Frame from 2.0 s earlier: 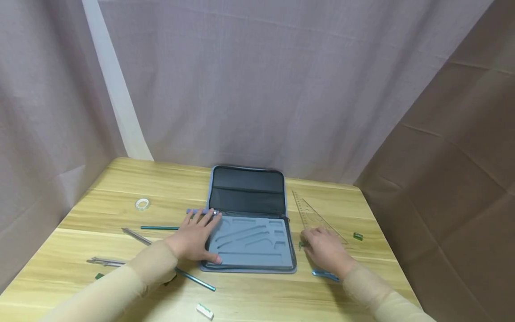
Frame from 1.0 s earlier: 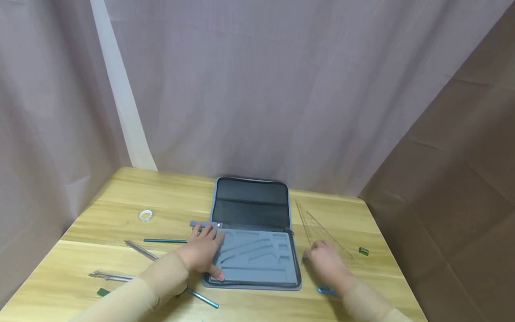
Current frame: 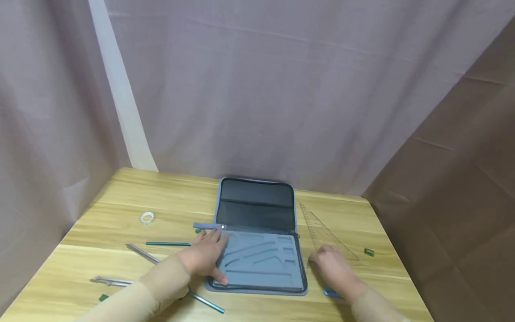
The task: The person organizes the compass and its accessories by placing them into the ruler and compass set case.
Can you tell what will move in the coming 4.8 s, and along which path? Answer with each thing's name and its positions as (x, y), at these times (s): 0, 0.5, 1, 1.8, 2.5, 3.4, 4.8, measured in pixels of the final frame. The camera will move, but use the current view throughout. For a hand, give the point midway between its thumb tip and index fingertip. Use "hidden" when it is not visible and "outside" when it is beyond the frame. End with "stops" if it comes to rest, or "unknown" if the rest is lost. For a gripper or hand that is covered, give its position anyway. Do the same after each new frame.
small green angled compass attachment: (311, 262) (310, 262) (311, 264) (289, 261) stops
right hand: (320, 261) (319, 260) (323, 261) (301, 258) stops

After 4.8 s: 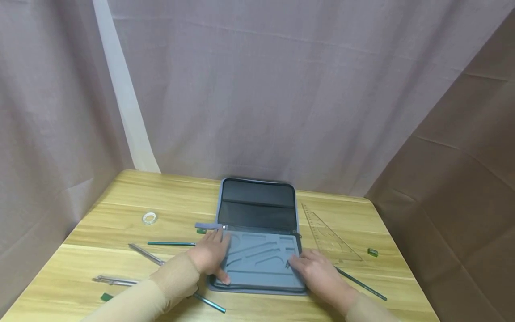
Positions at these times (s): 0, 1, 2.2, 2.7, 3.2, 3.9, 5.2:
green pencil sharpener: (373, 252) (373, 252) (369, 251) (369, 251) (369, 252) (359, 244) (315, 239)
right hand: (301, 261) (323, 245) (375, 249) (377, 248) (377, 249) (364, 242) (321, 237)

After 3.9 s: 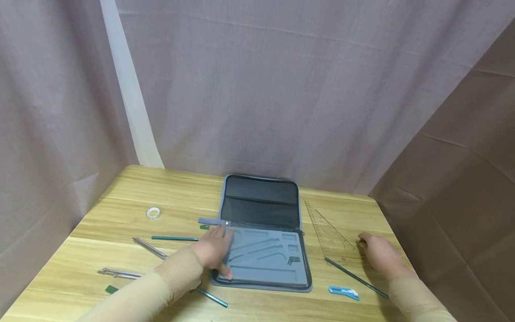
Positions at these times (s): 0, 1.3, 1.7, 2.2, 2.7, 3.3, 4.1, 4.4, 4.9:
green pencil sharpener: (362, 242) (318, 236) (301, 241) (296, 243) (292, 247) stops
right hand: (367, 240) (324, 235) (309, 240) (303, 243) stops

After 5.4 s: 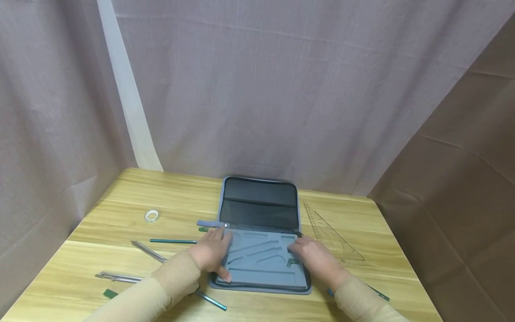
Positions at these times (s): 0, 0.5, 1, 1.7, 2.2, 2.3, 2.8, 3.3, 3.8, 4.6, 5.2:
blue utility knife: (330, 292) (330, 292) (330, 292) (330, 292) (337, 292) (337, 292) (338, 289) (338, 287) (335, 284) (318, 262) (288, 258)
right hand: (300, 249) (301, 249) (304, 247) (338, 281) (347, 289) (348, 289) (350, 288) (349, 287) (344, 284) (326, 264) (300, 258)

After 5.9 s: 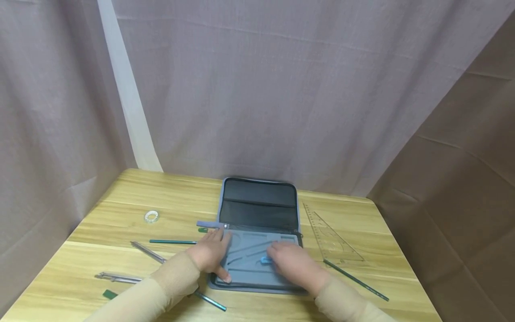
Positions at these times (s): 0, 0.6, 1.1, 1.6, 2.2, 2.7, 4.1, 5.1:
green pencil: (356, 280) (356, 280) (356, 280) (356, 280) (356, 280) (356, 280) (356, 280) (344, 273)
right hand: (280, 256) (276, 259) (279, 260) (279, 261) (277, 261) (277, 261) (287, 260) (348, 269)

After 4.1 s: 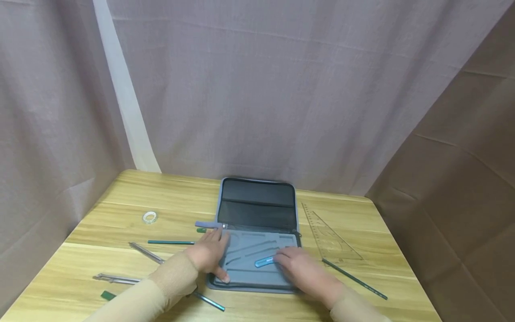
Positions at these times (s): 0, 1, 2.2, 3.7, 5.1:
green pencil: (354, 279) (342, 272) (342, 272) (280, 258) (255, 277)
right hand: (285, 259) (346, 268) (353, 275) (293, 258) (265, 275)

